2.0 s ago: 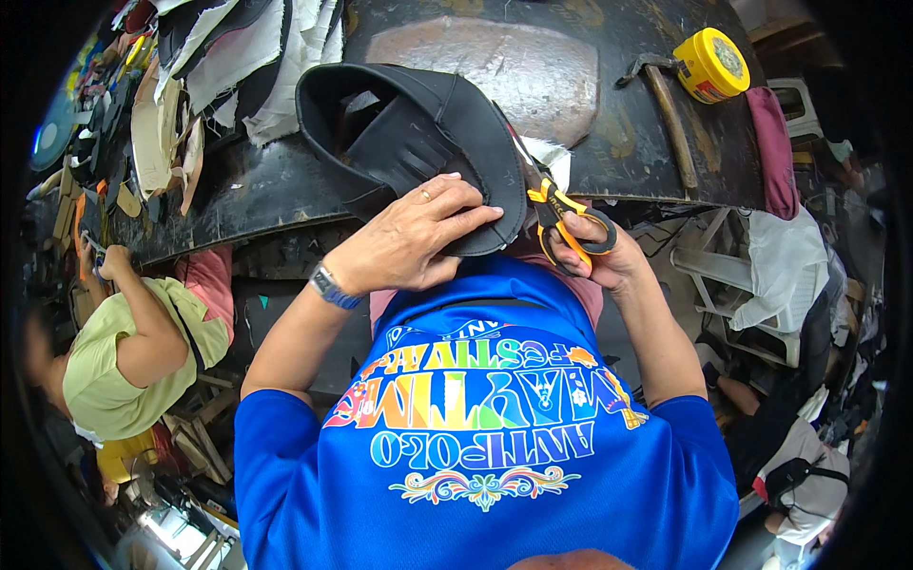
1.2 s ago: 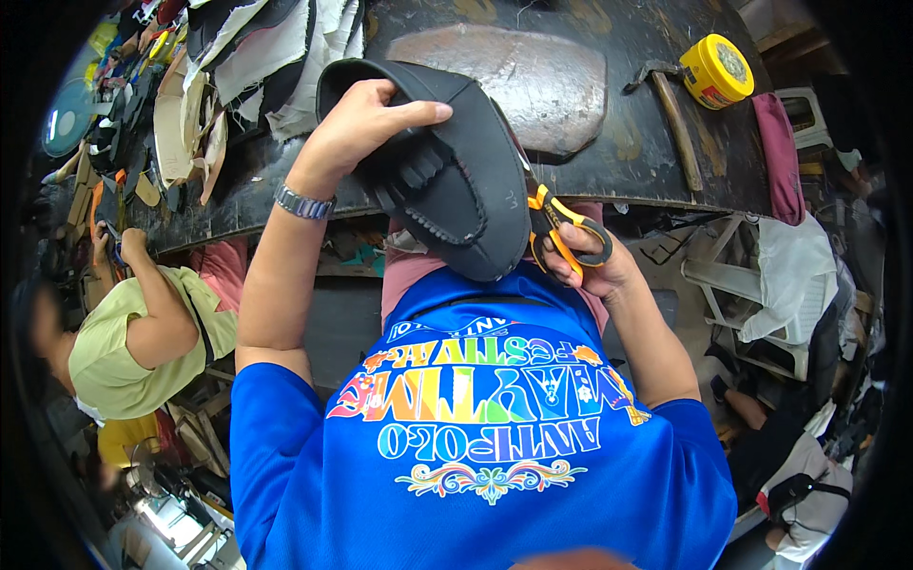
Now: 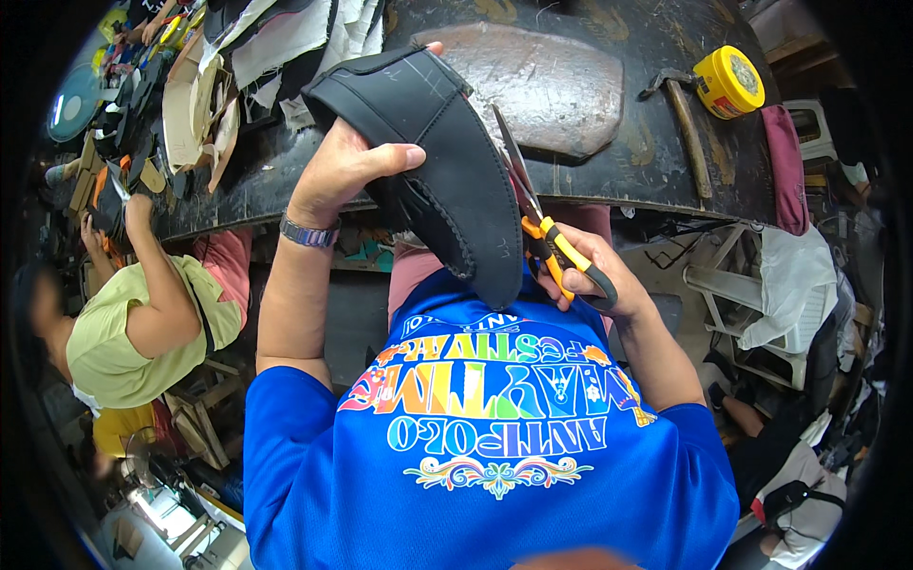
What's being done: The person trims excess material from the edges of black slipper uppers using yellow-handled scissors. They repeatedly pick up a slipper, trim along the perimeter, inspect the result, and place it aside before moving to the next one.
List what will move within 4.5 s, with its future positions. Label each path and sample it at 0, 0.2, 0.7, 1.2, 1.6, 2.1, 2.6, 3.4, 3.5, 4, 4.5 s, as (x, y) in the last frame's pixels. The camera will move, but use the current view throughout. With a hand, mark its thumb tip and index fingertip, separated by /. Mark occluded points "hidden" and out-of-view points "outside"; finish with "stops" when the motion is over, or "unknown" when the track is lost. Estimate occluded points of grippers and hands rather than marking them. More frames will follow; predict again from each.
black slipper upper: (435, 164) (435, 162) (437, 167) (427, 176) (427, 177) (435, 175) (438, 180) (560, 76) (568, 69) (545, 43) outside
yellow-handled scissors: (541, 225) (541, 225) (535, 217) (521, 194) (520, 194) (527, 186) (537, 210) (718, 154) (715, 148) stops
left hand: (422, 156)/(433, 61) (427, 152)/(432, 60) (427, 154)/(433, 86) (427, 150)/(432, 109) (431, 149)/(436, 109) (446, 151)/(453, 122) (452, 153)/(456, 126) (547, 117)/(598, 96) (511, 114)/(554, 65) (431, 124)/(425, 97) (430, 116)/(428, 96)
right hand: (553, 279)/(541, 257) (542, 278)/(546, 258) (529, 267)/(543, 255) (527, 243)/(502, 225) (531, 241)/(497, 226) (527, 230)/(515, 227) (519, 246)/(527, 240) (725, 181)/(737, 182) (725, 170)/(740, 158) (638, 108)/(640, 80) (574, 28)/(572, 12)

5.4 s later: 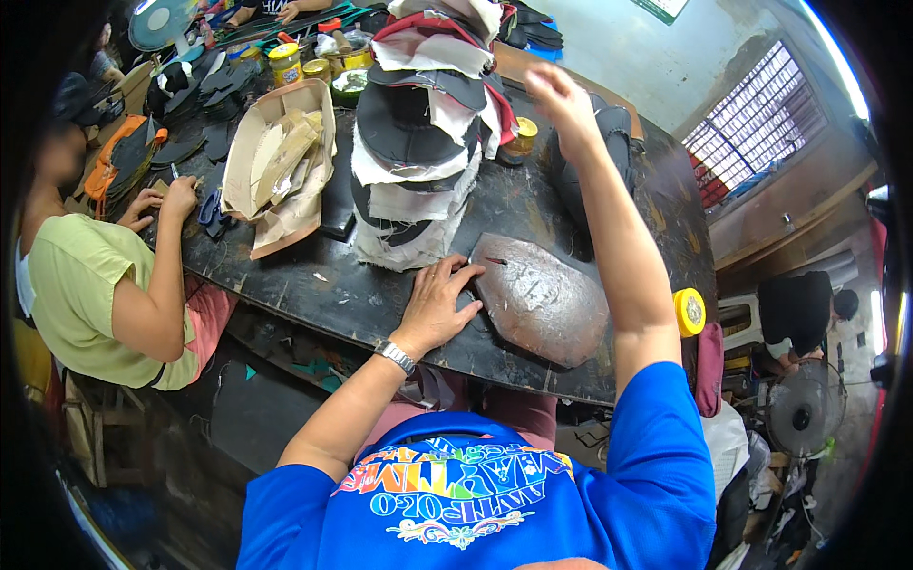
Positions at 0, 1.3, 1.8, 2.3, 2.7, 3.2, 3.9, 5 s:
stack of black uppers with white lining: (421, 142) (421, 142) (416, 143) (418, 144) (414, 147) (410, 148) (480, 260) (486, 258)
left hand: (477, 307)/(479, 269) (478, 302)/(481, 270) (479, 300)/(482, 271) (390, 218)/(385, 201) (344, 69)/(365, 101) (347, 51)/(354, 47) (444, 240)/(448, 217) (542, 340)/(545, 298)
right hand: (528, 79)/(526, 72) outside (401, 22)/(430, 21) (411, 29)/(409, 15) (418, 45)/(424, 29) (442, 37)/(462, 1) (507, 282)/(536, 239) (605, 231)/(606, 234)

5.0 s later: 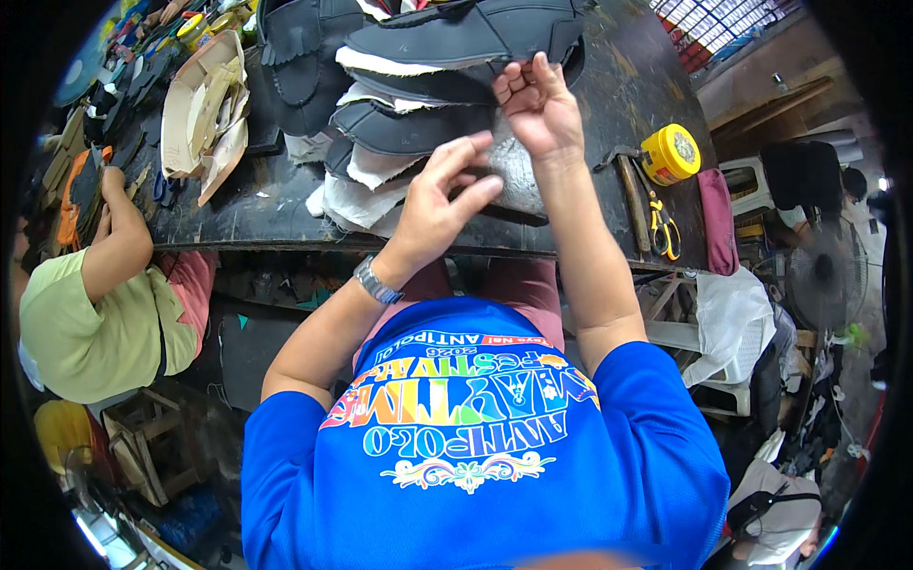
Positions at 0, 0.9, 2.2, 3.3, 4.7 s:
yellow-handled scissors: (658, 217) (658, 217) (658, 217) (658, 217) (594, 274)
black slipper upper with white lining: (471, 36) (546, 165) (563, 223) (525, 231) (515, 236)
left hand: (493, 185)/(489, 141) (473, 134)/(493, 120) (542, 206)/(562, 172) (524, 180)/(538, 142) (510, 161)/(520, 135)
right hand: (544, 60)/(546, 62) (590, 155)/(536, 142) (615, 235)/(589, 181) (569, 161)/(577, 131) (601, 301)/(564, 269)

